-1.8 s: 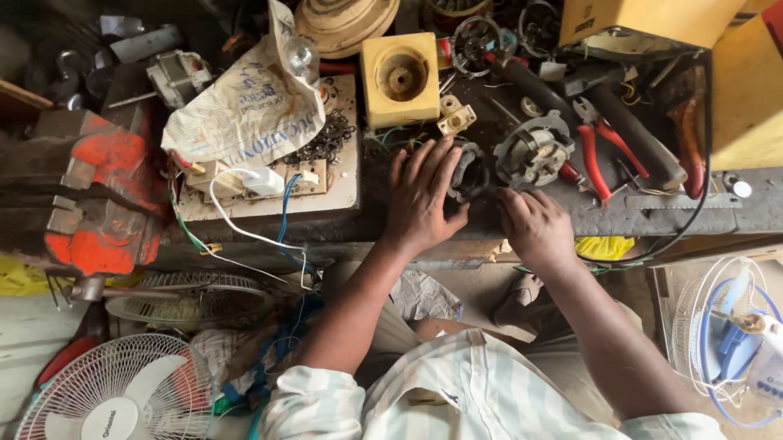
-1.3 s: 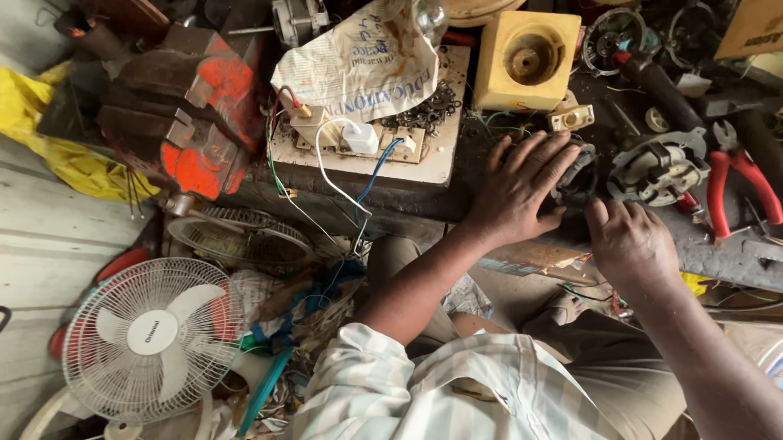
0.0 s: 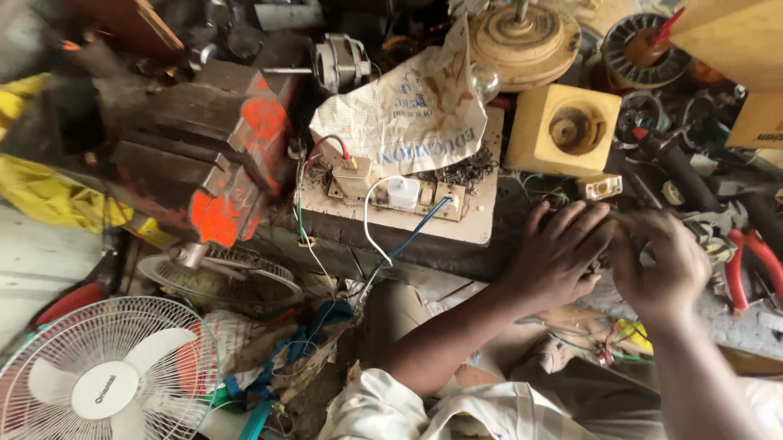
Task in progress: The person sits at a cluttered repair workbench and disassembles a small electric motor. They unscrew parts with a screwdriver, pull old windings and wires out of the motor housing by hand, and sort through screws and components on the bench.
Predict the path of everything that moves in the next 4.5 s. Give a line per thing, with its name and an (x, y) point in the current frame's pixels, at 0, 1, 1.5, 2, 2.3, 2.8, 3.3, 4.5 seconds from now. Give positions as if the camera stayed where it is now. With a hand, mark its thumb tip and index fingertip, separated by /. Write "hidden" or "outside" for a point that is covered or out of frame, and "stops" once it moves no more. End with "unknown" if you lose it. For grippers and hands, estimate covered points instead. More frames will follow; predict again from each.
motor stator with coloured wires: (599, 244) (618, 270) stops
crumpled white printed bag: (404, 112) (393, 122) (350, 182) outside hidden hidden hidden hidden
left hand: (593, 279)/(605, 226) (440, 33)/(429, 31) (322, 199)/(303, 199) outside (320, 340)/(307, 328) (586, 294)/(623, 235) (589, 298)/(611, 245) (579, 282)/(558, 264)
right hand: (620, 226)/(630, 226) (580, 272)/(595, 272) unknown

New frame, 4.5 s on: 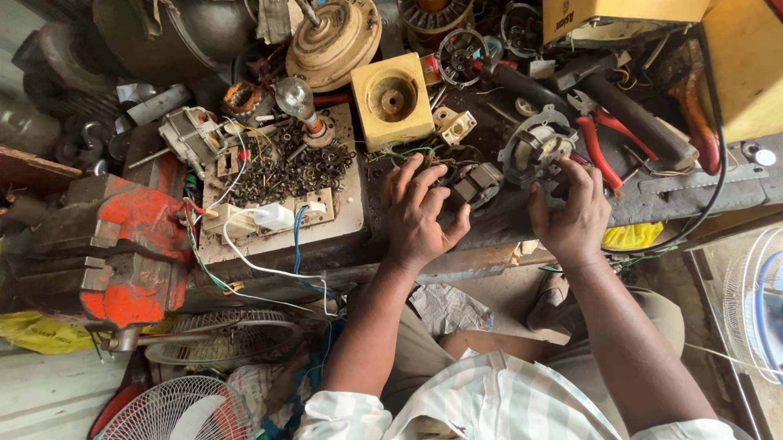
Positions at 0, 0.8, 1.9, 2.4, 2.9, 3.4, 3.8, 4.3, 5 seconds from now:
motor stator with coloured wires: (475, 185) (475, 185) (476, 184) (479, 201) (483, 213) (481, 218) (482, 215) (461, 212) (460, 210)
left hand: (466, 205)/(443, 197) (468, 207)/(446, 189) (470, 207)/(450, 191) (469, 224)/(453, 209) (465, 236)/(453, 219) (459, 240)/(454, 224) (456, 234)/(460, 218) (433, 245)/(429, 238) (439, 234)/(430, 190)
right hand: (537, 184)/(565, 159) (535, 183)/(561, 158) (535, 182)/(561, 157) (534, 182)/(561, 157) (523, 214)/(546, 192) (496, 248)/(518, 201) (494, 248)/(505, 195) (491, 239)/(507, 195) (492, 243)/(507, 179)

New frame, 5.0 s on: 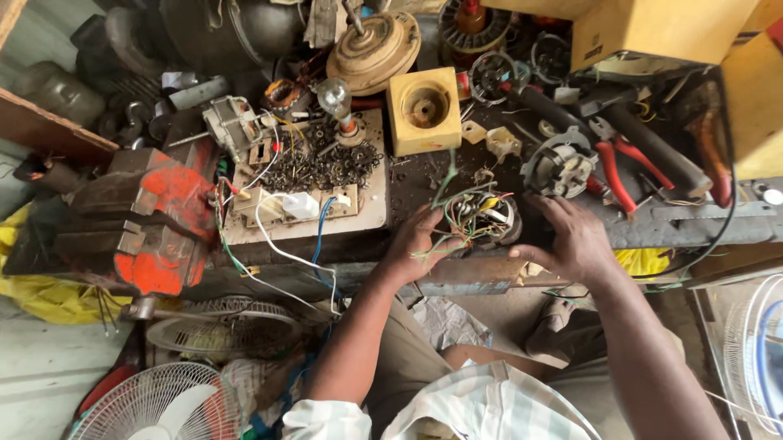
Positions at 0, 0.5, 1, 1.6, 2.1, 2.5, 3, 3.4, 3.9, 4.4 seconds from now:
left hand: (462, 242)/(457, 198) (457, 229)/(458, 206) (443, 211)/(449, 196) (469, 215)/(464, 187) (474, 235)/(474, 195) (446, 213)/(461, 190) (448, 215)/(456, 196) (444, 212)/(456, 194) (441, 222)/(442, 200) (453, 233)/(442, 209)
right hand: (512, 256)/(533, 196) (485, 250)/(511, 187) (486, 251)/(511, 188) (487, 253)/(520, 197) (488, 253)/(518, 194) (488, 253)/(520, 191) (490, 250)/(521, 190) (489, 249)/(521, 190) (491, 247)/(520, 186) (490, 240)/(515, 186)

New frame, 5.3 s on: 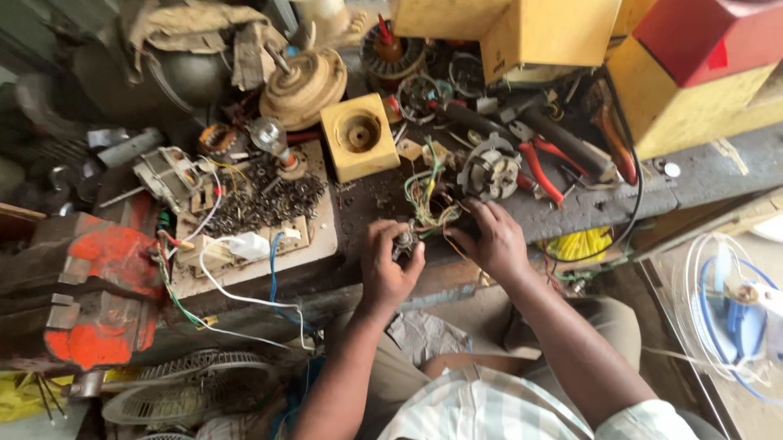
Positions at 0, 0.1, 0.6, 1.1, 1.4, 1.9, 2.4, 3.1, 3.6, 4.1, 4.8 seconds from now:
motor stator with coloured wires: (438, 211) (438, 209) (438, 208) (442, 206) (440, 208) (435, 205) (433, 204) (426, 205) (426, 206) (420, 201) (421, 196)
red-handled screwdriver: (527, 185) (527, 185) (527, 185) (527, 185) (529, 187) (532, 190) (535, 193) (571, 217) (442, 279) (435, 210) (437, 230)
left hand: (421, 245)/(404, 226) (422, 246)/(404, 226) (426, 247)/(409, 222) (422, 235)/(404, 217) (423, 233)/(401, 215) (421, 231)/(399, 213) (420, 230)/(398, 212) (422, 229)/(397, 210) (425, 231)/(397, 212) (422, 231)/(394, 214) (420, 224)/(395, 212)
right hand: (448, 232)/(467, 200) (451, 233)/(468, 201) (456, 233)/(465, 202) (540, 195)/(545, 176) (522, 195)/(523, 180) (524, 185)/(530, 177) (537, 204)/(551, 200) (581, 217)/(598, 203) (448, 285)/(457, 258) (446, 219)/(463, 185) (469, 244)/(466, 208)

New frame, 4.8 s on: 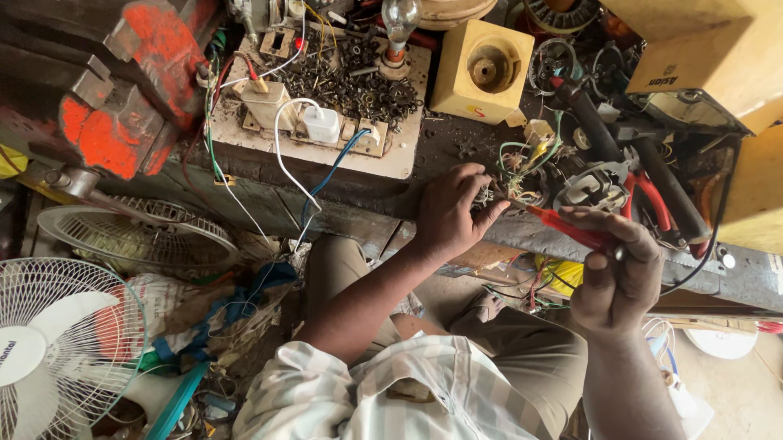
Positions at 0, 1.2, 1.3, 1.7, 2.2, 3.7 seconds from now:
red-handled screwdriver: (573, 229) (583, 189) (581, 185) (581, 180) (559, 162) (541, 162)
right hand: (598, 259)/(614, 223) (622, 193)/(633, 150) (621, 185)/(630, 141) (609, 178)/(631, 137) (622, 128)/(588, 126) (658, 116)/(611, 153)

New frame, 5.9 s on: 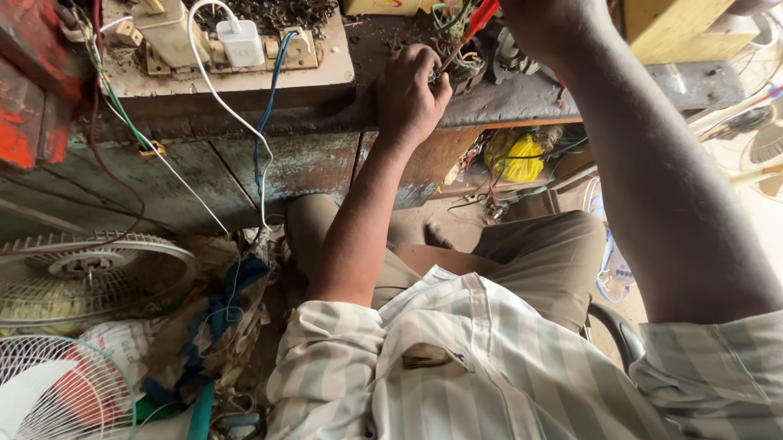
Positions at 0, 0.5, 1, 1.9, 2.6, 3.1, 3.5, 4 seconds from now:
red-handled screwdriver: hidden (490, 16) outside outside outside outside outside outside
left hand: (450, 68)/(439, 53) (453, 72)/(442, 61) (452, 87)/(441, 61) (458, 80)/(443, 52) (459, 85)/(441, 55) (457, 74)/(444, 52) stops

